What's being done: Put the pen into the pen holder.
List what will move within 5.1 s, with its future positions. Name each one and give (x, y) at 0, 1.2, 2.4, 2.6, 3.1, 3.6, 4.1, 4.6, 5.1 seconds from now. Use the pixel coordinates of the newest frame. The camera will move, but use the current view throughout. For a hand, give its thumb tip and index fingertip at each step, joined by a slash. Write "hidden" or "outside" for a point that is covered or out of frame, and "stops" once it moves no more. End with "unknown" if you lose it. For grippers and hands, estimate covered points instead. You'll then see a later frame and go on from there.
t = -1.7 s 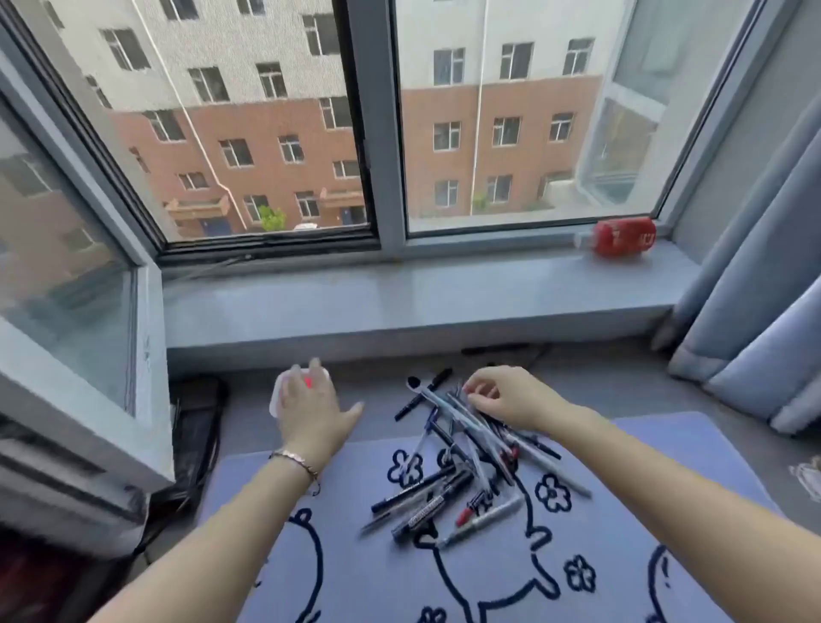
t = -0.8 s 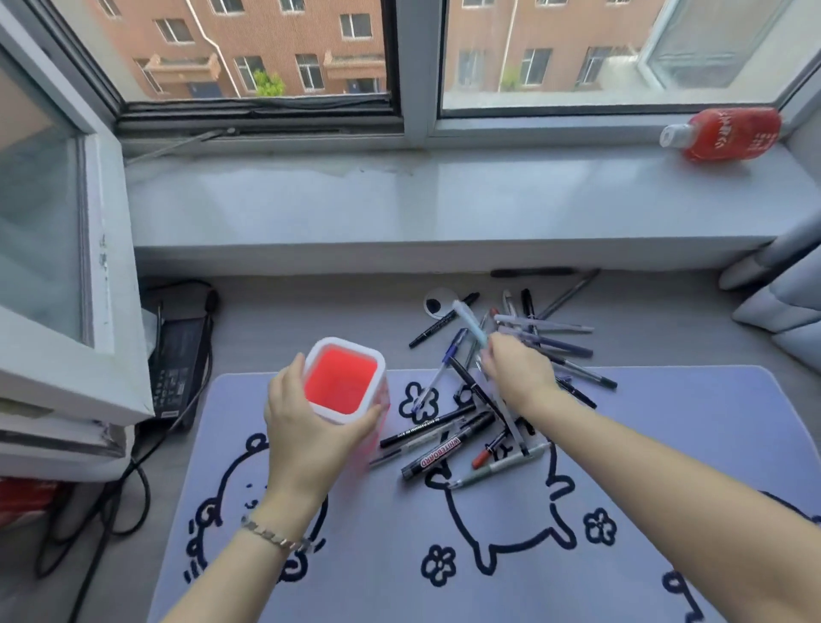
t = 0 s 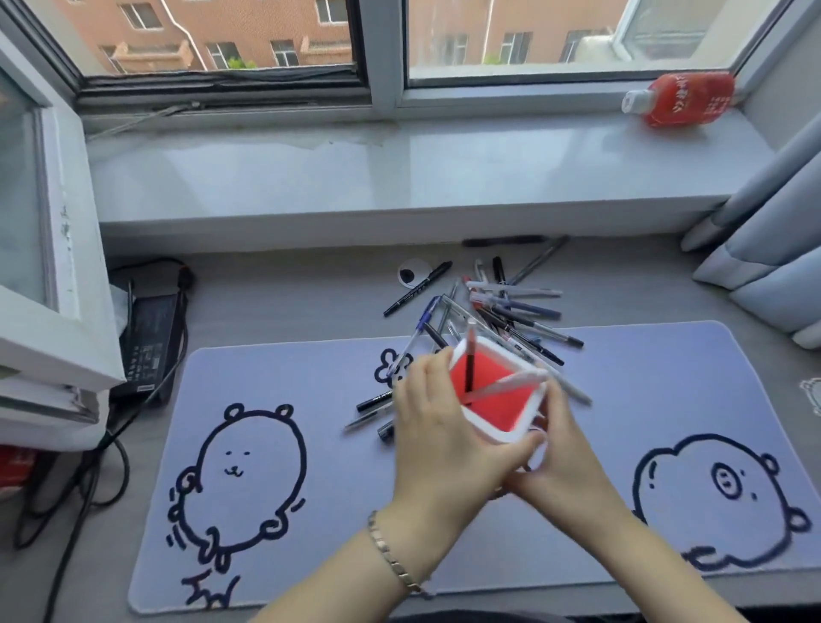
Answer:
white and red square pen holder: (498, 392) (533, 419) (539, 409) (567, 421) (579, 432) (584, 432) (503, 436) (532, 408) (628, 406)
white pen and dark pencil bunch: (490, 378) (537, 395) (542, 389) (574, 401) (586, 410) (591, 410) (510, 409) (537, 385) (637, 383)
black and clear pen bunch: (372, 406) (371, 285) (507, 389) (536, 392) (554, 403) (559, 403) hidden hidden hidden
white and clear pen bunch: (466, 425) (466, 425) (466, 425) (466, 425) (484, 420) (444, 414) (454, 323) (522, 426) (602, 377)
black marker and red-capped pen bunch: (434, 402) (434, 402) (434, 402) (434, 402) (434, 402) (434, 402) (442, 398) (449, 394) (454, 392)
left hand: (544, 439)/(464, 344) (368, 309)/(386, 307) (483, 353)/(486, 320) (466, 488)/(446, 466) (444, 428)/(449, 419) (410, 436)/(410, 428) (490, 362)/(503, 352) (524, 370)/(529, 320) (471, 414)/(434, 375)
right hand: (468, 481)/(501, 364) (507, 471)/(551, 380) (509, 461)/(557, 370) (535, 460)/(587, 389) (549, 471)/(603, 407) (554, 476)/(606, 409) (473, 482)/(503, 391) (493, 456)/(531, 359) (590, 445)/(653, 379)

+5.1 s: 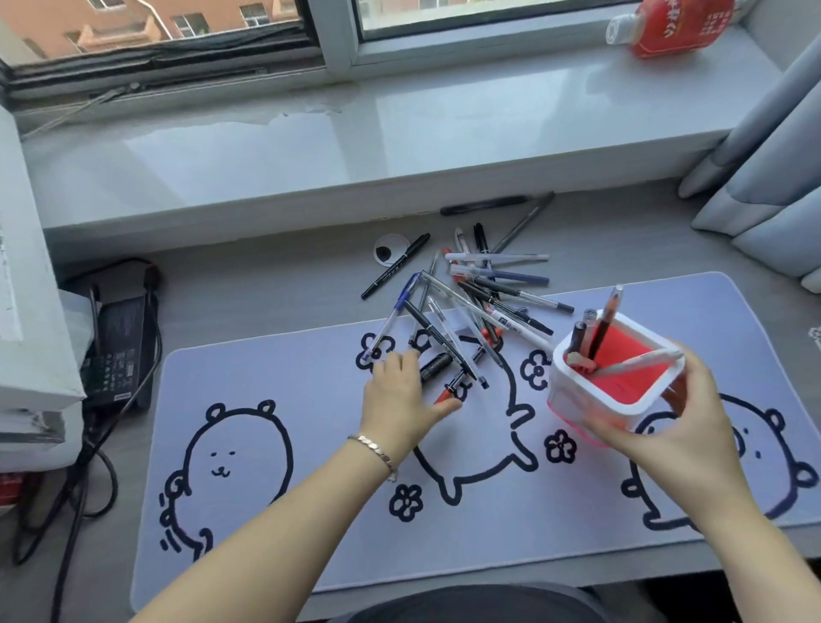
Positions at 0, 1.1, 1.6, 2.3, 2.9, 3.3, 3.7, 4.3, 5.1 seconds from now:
white and red square pen holder: (612, 382) (464, 425) (486, 420) (523, 405) (534, 354) (517, 327) (493, 356) (546, 405) (555, 312)
white pen and dark pencil bunch: (622, 356) (470, 410) (476, 416) (512, 370) (539, 337) (520, 313) (499, 337) (526, 318) (563, 294)
black marker and red-capped pen bunch: (439, 372) (345, 311) (409, 445) (478, 360) (510, 321) (489, 298) (466, 329) (496, 303) (533, 268)
black pen and blue pen bunch: hidden (359, 335) (359, 335) (359, 335) (395, 296) (396, 274) (338, 250) (531, 357) (550, 282)
black marker and gray pen bunch: (395, 266) (395, 266) (395, 266) (395, 266) (395, 266) (395, 266) (395, 266) (395, 266) (412, 250)
left hand: (456, 395)/(416, 357) (407, 291)/(403, 283) (477, 372)/(478, 351) (504, 379)/(515, 369) (370, 333)/(374, 327) (386, 298)/(383, 299) (360, 260)/(368, 250) (530, 345)/(551, 286) (427, 284)/(396, 252)
right hand: (575, 423)/(638, 350) (447, 484)/(473, 379) (450, 483)/(481, 375) (476, 464)/(512, 366) (511, 410)/(545, 326) (491, 378)/(529, 294) (476, 407)/(513, 313) (501, 462)/(537, 362) (529, 358)/(577, 278)

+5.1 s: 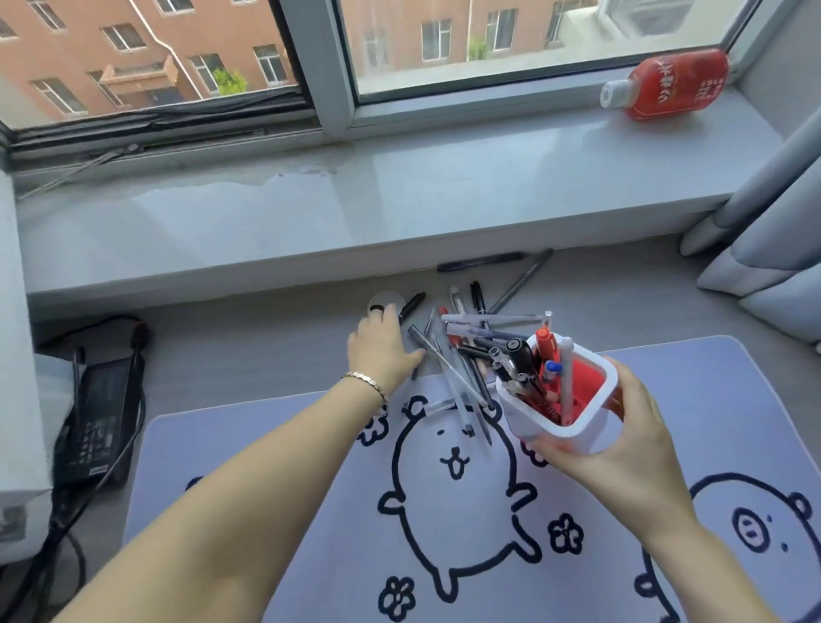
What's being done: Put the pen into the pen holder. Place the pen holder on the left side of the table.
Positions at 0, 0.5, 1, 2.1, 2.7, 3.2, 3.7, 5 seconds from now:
white and red square pen holder: (557, 396) (546, 415) (512, 507) (508, 525) (436, 509) (381, 464) (377, 470) (379, 471)
white pen and dark pencil bunch: (564, 376) (554, 394) hidden hidden hidden hidden hidden hidden
black marker and red-capped pen bunch: (531, 355) (519, 372) hidden hidden (406, 475) hidden hidden hidden
black pen and blue pen bunch: (549, 374) (537, 397) hidden hidden (409, 528) hidden hidden hidden
black marker and gray pen bunch: (408, 310) (375, 318) (443, 471) hidden (447, 481) hidden hidden hidden
clear pen bunch: hidden (448, 380) (448, 380) (448, 380) (448, 380) (433, 350) (461, 339) (366, 457)
white pen bunch: (538, 457) (538, 457) (538, 457) (538, 457) (538, 457) (538, 457) hidden (524, 380)
left hand: (423, 347)/(392, 312) (375, 327)/(371, 344) (504, 464)/(478, 409) (482, 492)/(496, 468) (444, 573)/(420, 430) (401, 504)/(357, 402) stops
right hand: (529, 446)/(579, 359) (523, 472)/(569, 373) (463, 571)/(489, 443) (470, 599)/(494, 459) (460, 575)/(447, 444) (452, 367)/(450, 353) (451, 326)/(441, 328) (536, 398)/(547, 393)

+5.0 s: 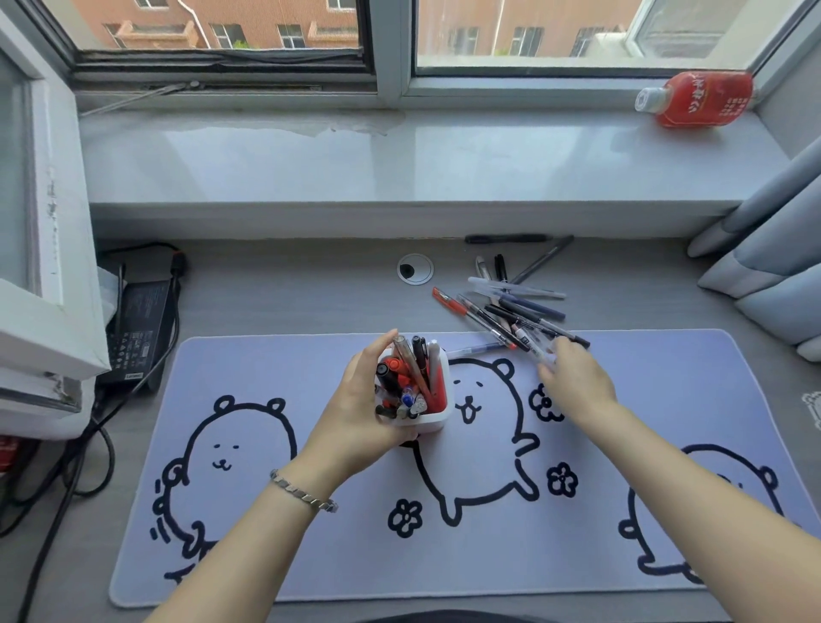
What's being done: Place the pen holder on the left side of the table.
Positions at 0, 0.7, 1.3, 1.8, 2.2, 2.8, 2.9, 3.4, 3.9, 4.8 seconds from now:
white pen bunch: (536, 347) (545, 350) (427, 375) hidden hidden hidden hidden hidden hidden hidden
red pen and black pen bunch: (472, 317) (472, 317) (472, 317) (472, 317) (472, 317) (455, 290) (487, 301) (457, 370) (436, 372) (429, 364)
gray-capped pen and black pen bunch: hidden hidden hidden hidden hidden hidden hidden (519, 369) (519, 369) (533, 381)
left hand: (428, 426)/(403, 330) (433, 352)/(426, 300) (438, 416)/(387, 320) (435, 429)/(397, 326) (428, 430)/(401, 330) (432, 428)/(405, 331) (431, 430)/(403, 330) stops
right hand: (547, 361)/(557, 359) (531, 346)/(522, 326) (429, 381)/(450, 331) (440, 399)/(435, 390) (459, 324)/(455, 299) (465, 303)/(464, 299) (473, 281)/(471, 280) (429, 370)/(442, 335) (446, 376)/(456, 340) (496, 376)/(480, 358)

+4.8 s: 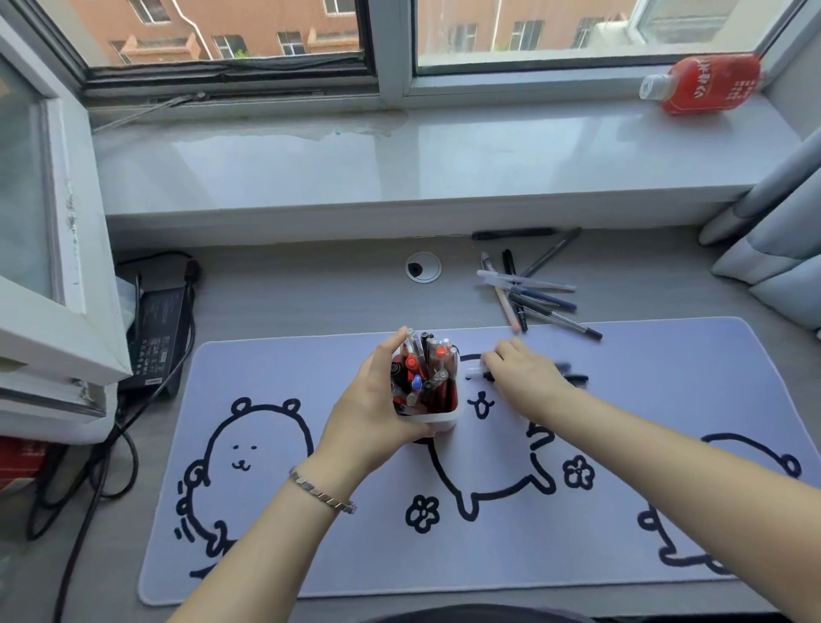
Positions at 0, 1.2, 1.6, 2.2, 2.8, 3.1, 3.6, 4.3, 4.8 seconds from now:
white and red square pen holder: (426, 389) (421, 386) (448, 372) (443, 366) (447, 366) (461, 390) (451, 370) (446, 368) (445, 366)
gray-capped pen and black pen bunch: (545, 374) (435, 391) hidden hidden hidden hidden hidden hidden hidden
clear-capped blue pen and black pen bunch: (554, 310) (554, 310) (528, 292) (612, 320) (504, 336) (590, 346) (493, 329) hidden hidden
pink pen and gray pen bunch: (503, 289) (503, 289) (503, 289) (503, 289) (503, 289) (503, 289) (503, 289) (497, 276) (528, 261)
left hand: (451, 427)/(413, 327) (445, 425)/(410, 329) (467, 404)/(442, 314) (458, 405)/(436, 310) (481, 384)/(446, 284) (473, 343)/(480, 330) (473, 396)/(434, 290) (472, 395)/(423, 298) (470, 396)/(423, 299)
right hand: (508, 370)/(491, 354) (441, 402)/(439, 364) (558, 310)/(539, 286) (586, 307)/(582, 305) (469, 352)/(473, 327) (566, 300)/(560, 274) (493, 327)/(495, 302) (493, 282)/(504, 268) (521, 284)/(527, 270)

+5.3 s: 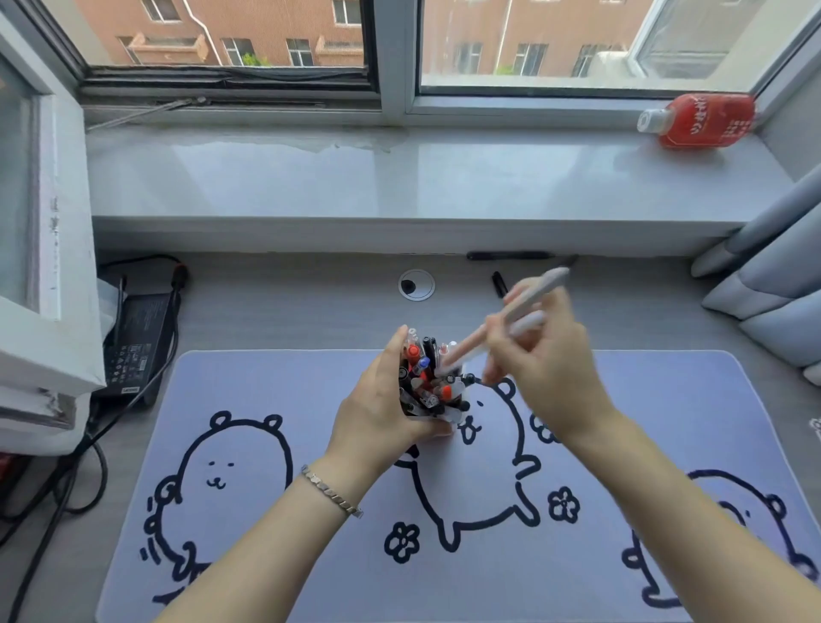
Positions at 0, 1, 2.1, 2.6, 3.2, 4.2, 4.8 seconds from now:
pink pen and gray pen bunch: (503, 324) (437, 373) hidden hidden hidden hidden hidden
black pen and dark gray pen bunch: (502, 285) (502, 285) (502, 285) (519, 295) (565, 324) (494, 349) (445, 324)
left hand: (458, 428)/(409, 323) (459, 430)/(420, 334) (444, 421)/(414, 331) (459, 423)/(427, 337) (458, 425)/(427, 342) (460, 430)/(424, 345) (459, 424)/(424, 334)
right hand: (484, 313)/(503, 306) (429, 301)/(414, 302) (423, 395)/(416, 381) (505, 296)/(526, 285) (551, 317)/(553, 307) (470, 340)/(499, 346) (442, 314)/(438, 305)

